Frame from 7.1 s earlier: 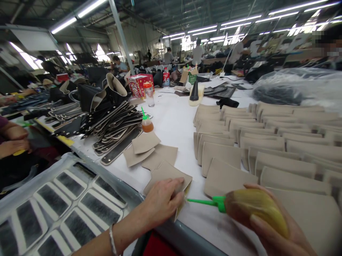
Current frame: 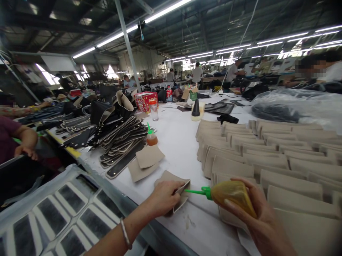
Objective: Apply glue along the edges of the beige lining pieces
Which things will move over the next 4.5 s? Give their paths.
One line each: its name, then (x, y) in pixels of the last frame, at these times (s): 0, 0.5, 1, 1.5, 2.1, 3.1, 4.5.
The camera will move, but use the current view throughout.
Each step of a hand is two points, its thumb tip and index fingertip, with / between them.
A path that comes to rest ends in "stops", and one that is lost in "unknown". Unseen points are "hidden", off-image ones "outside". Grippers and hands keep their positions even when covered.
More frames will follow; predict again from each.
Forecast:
large amber glue bottle with green nozzle: (231, 197) (223, 196) (225, 199) (225, 200) (221, 214) (216, 222) (223, 206)
right hand: (228, 196)/(234, 181) (218, 198)/(222, 181) (218, 199)/(224, 182) (218, 203)/(223, 186) (213, 215)/(219, 198) (212, 219)/(216, 199) (217, 209)/(223, 192)

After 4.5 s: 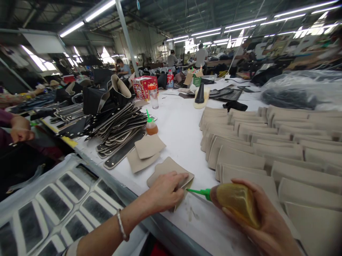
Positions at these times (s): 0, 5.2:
large amber glue bottle with green nozzle: (234, 202) (269, 213)
beige lining piece: (170, 176) (249, 192)
beige lining piece: (150, 146) (176, 180)
left hand: (178, 190)/(190, 176) (185, 188)/(195, 183)
right hand: (227, 205)/(233, 185) (254, 213)/(264, 187)

